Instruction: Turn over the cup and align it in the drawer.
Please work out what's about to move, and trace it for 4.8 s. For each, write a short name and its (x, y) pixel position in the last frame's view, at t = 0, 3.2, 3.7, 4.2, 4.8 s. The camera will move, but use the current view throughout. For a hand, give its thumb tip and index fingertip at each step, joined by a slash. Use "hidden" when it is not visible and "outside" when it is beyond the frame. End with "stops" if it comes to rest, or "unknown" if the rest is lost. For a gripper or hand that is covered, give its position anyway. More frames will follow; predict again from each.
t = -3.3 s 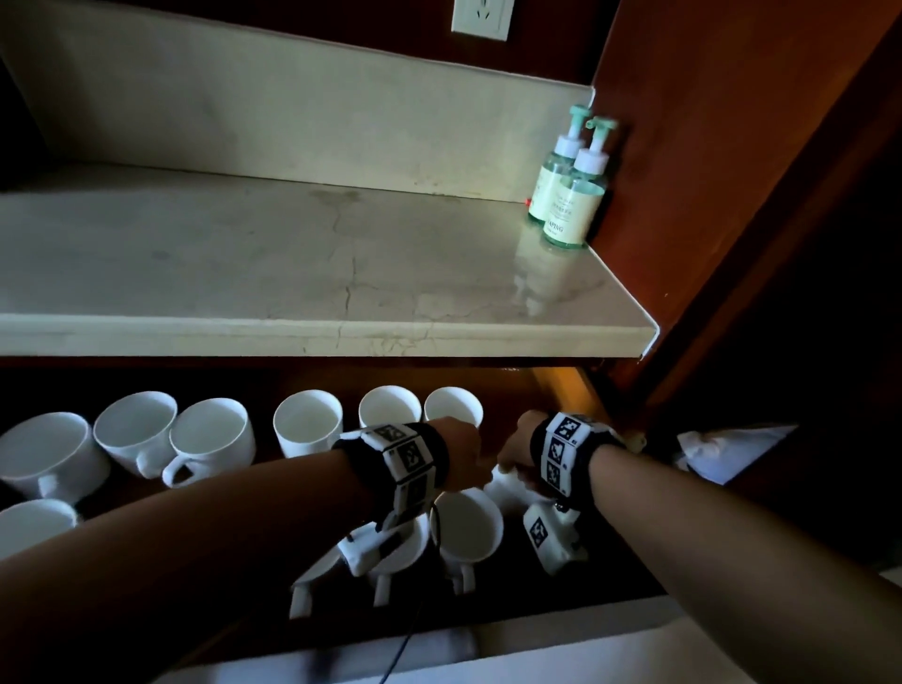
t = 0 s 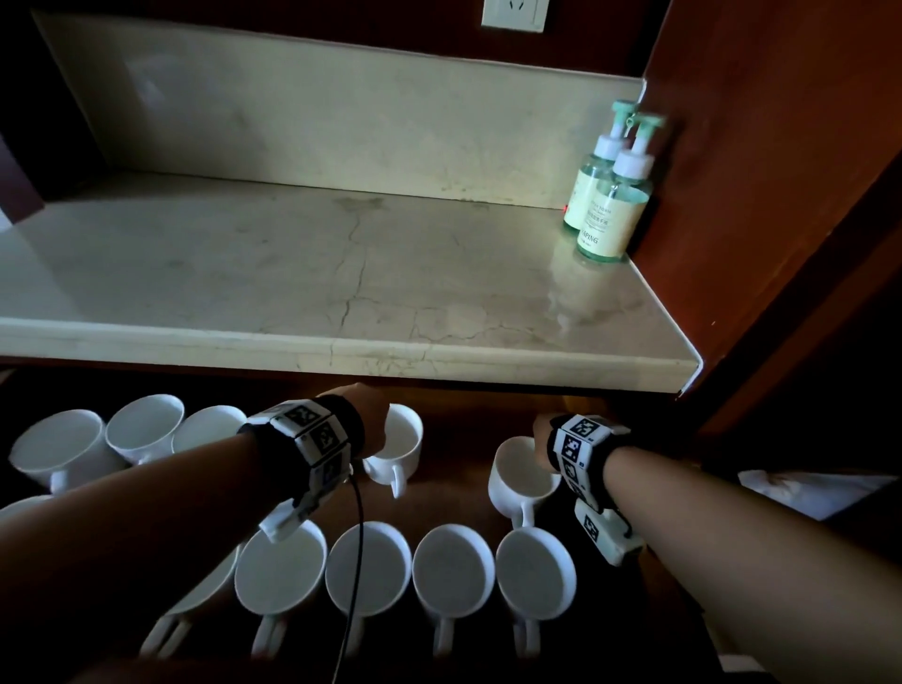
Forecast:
white mug: (209, 429) (209, 429) (217, 450) (226, 450) (311, 462)
white mug: (396, 443) (440, 477) stops
white mug: (521, 477) hidden hidden hidden (528, 450)
right hand: (539, 447)/(541, 430) (438, 445)/(452, 434) (429, 440)/(443, 446) (443, 444)/(455, 452) (445, 448)/(452, 455)

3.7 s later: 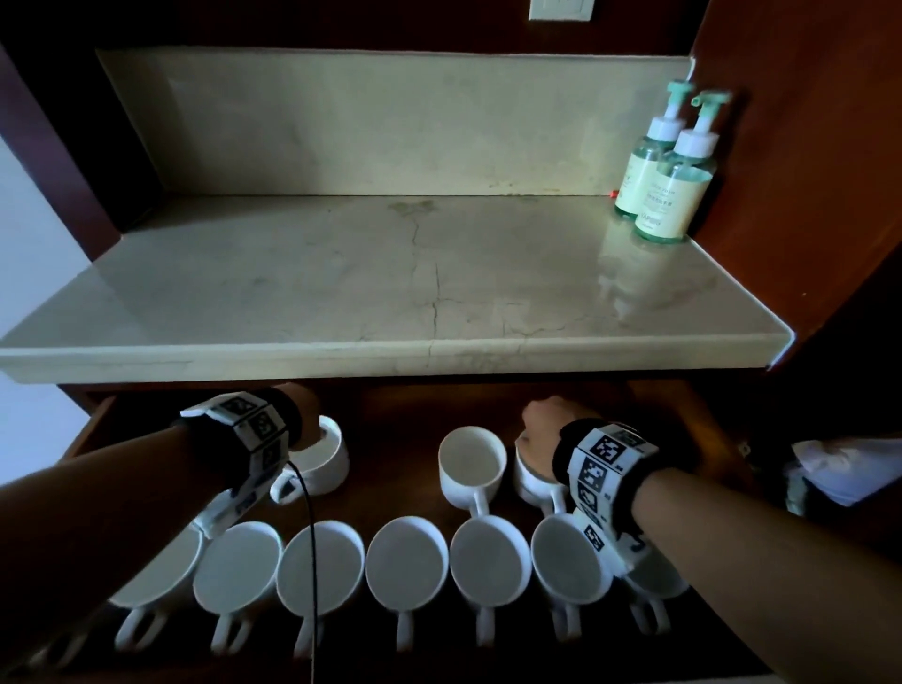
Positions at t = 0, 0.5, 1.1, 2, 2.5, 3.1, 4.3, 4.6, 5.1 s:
white mug: (170, 457) (170, 457) (170, 457) (170, 457) (170, 457) (170, 457) (229, 460) (266, 474) (266, 479)
white mug: (247, 434) (247, 434) (247, 434) (257, 447) (289, 450) (343, 473) stops
white mug: (318, 458) (322, 458) (405, 464) (406, 455) stops
left hand: (327, 424)/(306, 422) (313, 423)/(303, 402) (398, 430)/(383, 414) (255, 425)/(242, 420) (289, 420)/(283, 398) (340, 443)/(336, 430) (204, 445)/(196, 428) (254, 444)/(259, 422) (278, 442)/(258, 438)
right hand: (523, 434)/(535, 438) (535, 436)/(545, 443) (538, 440)/(542, 447) (505, 437)/(519, 444) (511, 437)/(525, 445) (510, 437)/(525, 441) (504, 446)/(517, 450) (503, 444)/(518, 450) (500, 448)/(522, 459)

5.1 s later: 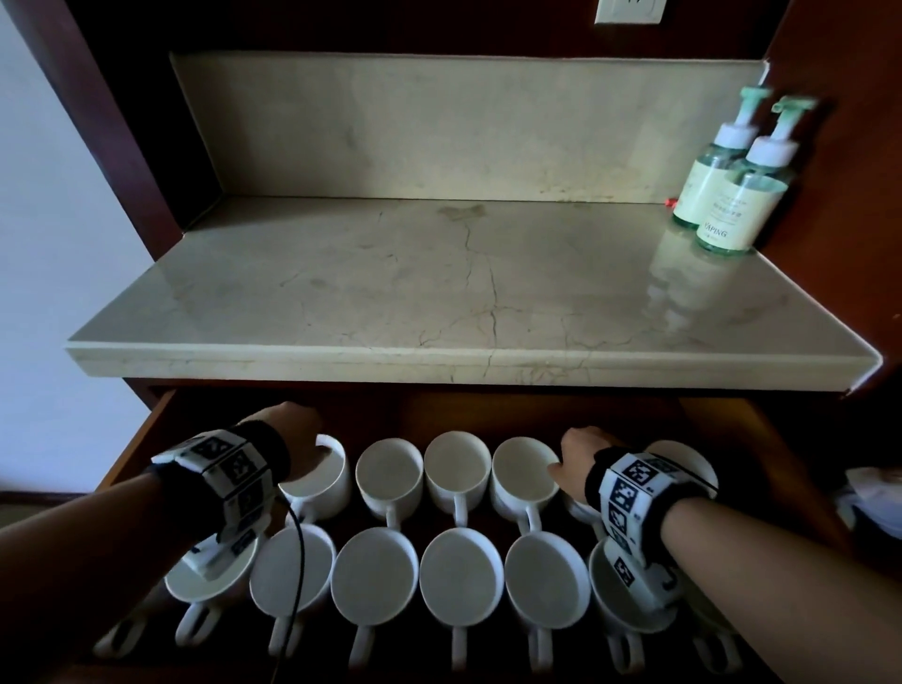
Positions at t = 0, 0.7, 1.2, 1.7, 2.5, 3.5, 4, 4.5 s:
white mug: (318, 479) (308, 462) stops
white mug: (458, 470) (458, 470) (458, 470) (458, 470) (472, 475) (465, 473) (478, 471) (492, 470)
white mug: (584, 505) (584, 505) (612, 480) (611, 478) (601, 477) (601, 477) (598, 479) (583, 472)
white mug: (682, 467) (664, 498) (678, 482) (676, 482) (699, 492) (699, 492) (699, 492) (774, 509)
left hand: (330, 443)/(309, 438) (561, 463)/(539, 457) (574, 450)/(567, 436) (575, 445)/(564, 433) (468, 448)/(440, 438) (462, 434)/(442, 428) (606, 448)/(590, 435) (727, 506)/(703, 511)
right hand: (552, 461)/(576, 474) (648, 444)/(652, 428) (711, 467)/(710, 465) (703, 468)/(697, 461) (610, 466)/(641, 467) (783, 479)/(824, 508) (844, 479)/(878, 508) outside

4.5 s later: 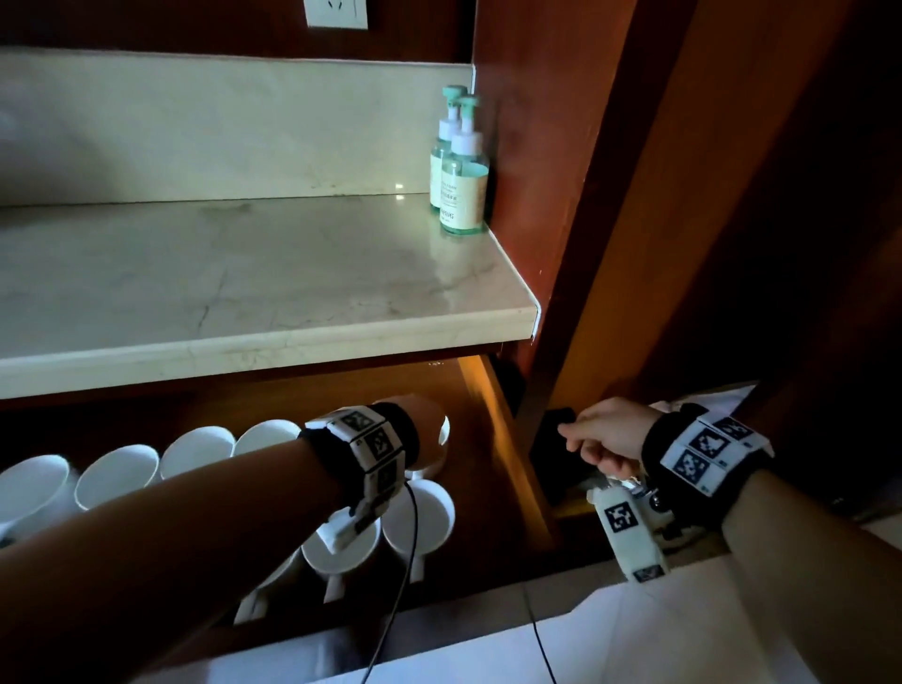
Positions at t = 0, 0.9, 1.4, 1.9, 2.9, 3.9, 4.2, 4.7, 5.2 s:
white mug: (34, 495) (34, 495) (34, 495) (34, 495) (34, 495) (34, 495) (41, 498) (53, 504) (39, 501)
white mug: (197, 451) (197, 451) (197, 451) hidden hidden (209, 470) (207, 468) (198, 475) (198, 468)
white mug: (266, 437) (266, 437) (266, 437) (266, 437) (266, 437) (278, 456) (271, 459) (259, 446) (259, 446)
white mug: (434, 444) (420, 423) (413, 413) (421, 414) stops
left hand: (431, 450)/(411, 459) (480, 440)/(460, 439) (470, 458)/(445, 456) (309, 449)/(295, 443) (174, 453)/(182, 439) (159, 449)/(175, 440) (114, 433)/(121, 434) (49, 486)/(47, 493) (29, 517)/outside
right hand: (559, 429)/(575, 448) (589, 439)/(610, 459) (573, 420)/(593, 439) (328, 426)/(360, 442) (257, 444)/(268, 454) (295, 412)/(297, 417) (274, 425)/(271, 424) (235, 467)/(146, 473) (195, 490)/(143, 476)

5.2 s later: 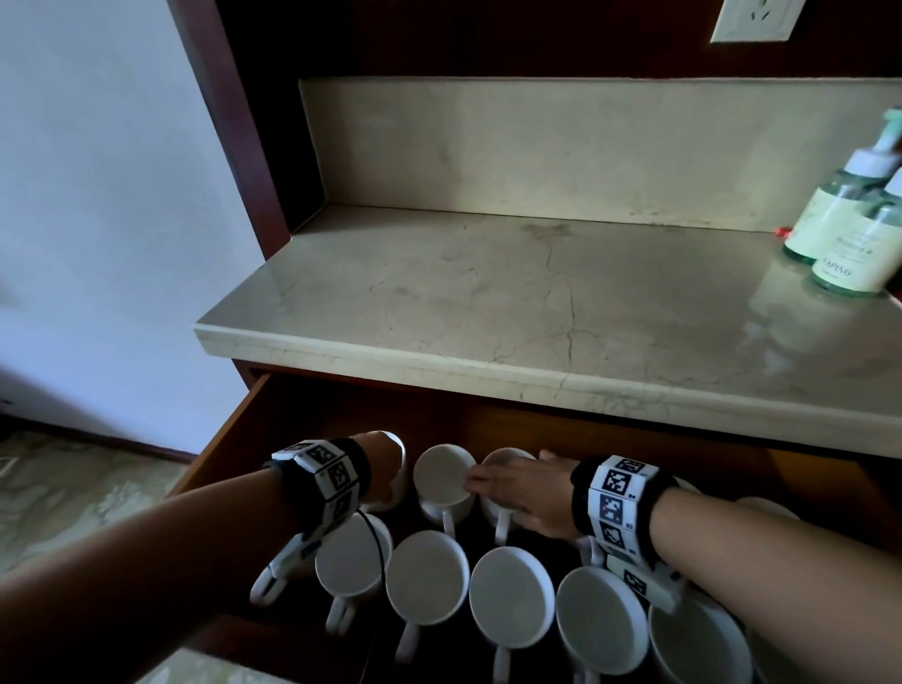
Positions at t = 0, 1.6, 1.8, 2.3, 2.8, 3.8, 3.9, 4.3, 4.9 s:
white mug: (386, 472) (372, 459) stops
white mug: (794, 678) (794, 678) (794, 678) (794, 678) (800, 669) (839, 683) (837, 680) (837, 682) (829, 679)
left hand: (383, 486)/(373, 488) (423, 463)/(412, 453) (461, 456)/(438, 448) (652, 553)/(605, 540) (676, 600)/(643, 568) (593, 566)/(550, 548) (592, 575)/(544, 562) (598, 565)/(562, 550) (523, 568)/(479, 542)
right hand: (513, 513)/(466, 480) (548, 503)/(533, 493) (556, 497)/(532, 482) (717, 546)/(697, 526) (813, 660)/(884, 666) (823, 636)/(897, 650) (826, 637)/(894, 658) (815, 634)/(852, 642) (804, 634)/(820, 617)

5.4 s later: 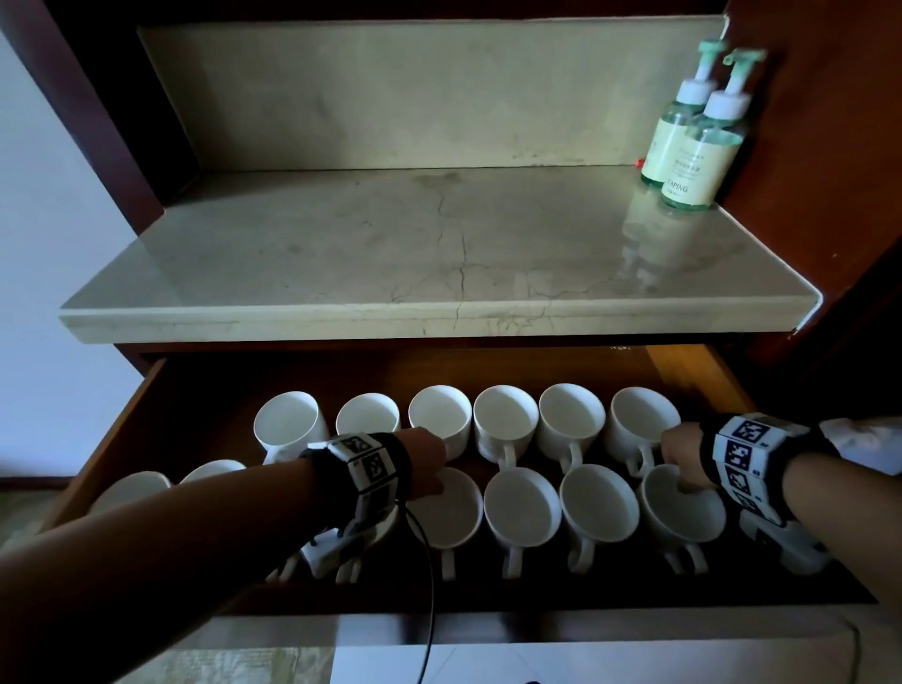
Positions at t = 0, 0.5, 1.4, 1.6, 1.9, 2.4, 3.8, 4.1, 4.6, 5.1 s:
white mug: (213, 472) (213, 472) (213, 472) (213, 472) (213, 472) (213, 472) (205, 512) (210, 509) stops
left hand: (441, 483)/(419, 470) (379, 477)/(365, 467) (328, 446)/(305, 445) (290, 483)/(262, 473) (301, 472)/(274, 469) (300, 475)/(275, 470) (239, 476)/(218, 465) (243, 471)/(213, 468) (241, 471)/(215, 468) (270, 476)/(240, 465)
right hand: (672, 481)/(678, 472) (672, 476)/(694, 480) (665, 469)/(676, 473) (633, 464)/(652, 482) (591, 495)/(640, 491) (587, 484)/(624, 479) (531, 485)/(558, 482) (533, 486)/(559, 485) (533, 487)/(560, 483) (582, 491)/(590, 486)

